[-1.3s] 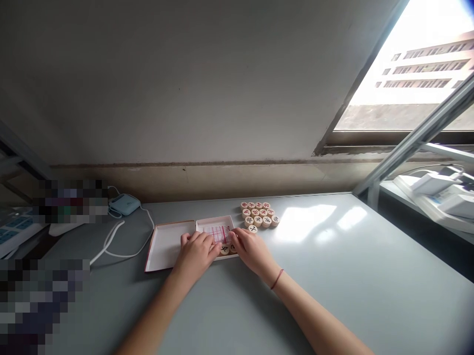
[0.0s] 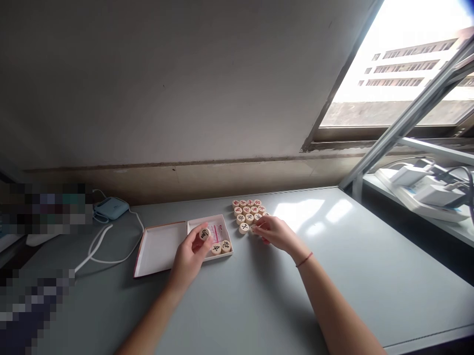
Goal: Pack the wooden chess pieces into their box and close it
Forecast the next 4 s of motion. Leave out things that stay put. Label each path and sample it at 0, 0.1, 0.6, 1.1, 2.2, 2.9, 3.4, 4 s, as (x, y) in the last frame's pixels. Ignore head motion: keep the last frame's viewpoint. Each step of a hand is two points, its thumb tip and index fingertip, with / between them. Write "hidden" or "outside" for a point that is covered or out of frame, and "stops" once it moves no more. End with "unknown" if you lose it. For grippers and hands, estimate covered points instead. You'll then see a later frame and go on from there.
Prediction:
round wooden chess piece: (204, 234) (207, 237) (234, 227) (258, 219) hidden (244, 228) stops
left hand: (211, 237)/(208, 226) (215, 241)/(212, 229) (222, 251)/(225, 233) (219, 250)/(223, 241) (224, 255)/(222, 245) (218, 248)/(223, 233) (223, 251)/(221, 237) (220, 252)/(218, 251)
right hand: (253, 229)/(257, 232) (253, 229)/(257, 232) (218, 252)/(218, 255) (261, 224)/(263, 224) (236, 233)/(237, 232) (218, 252)/(221, 249) (262, 229)/(258, 220) (258, 223)/(261, 226)

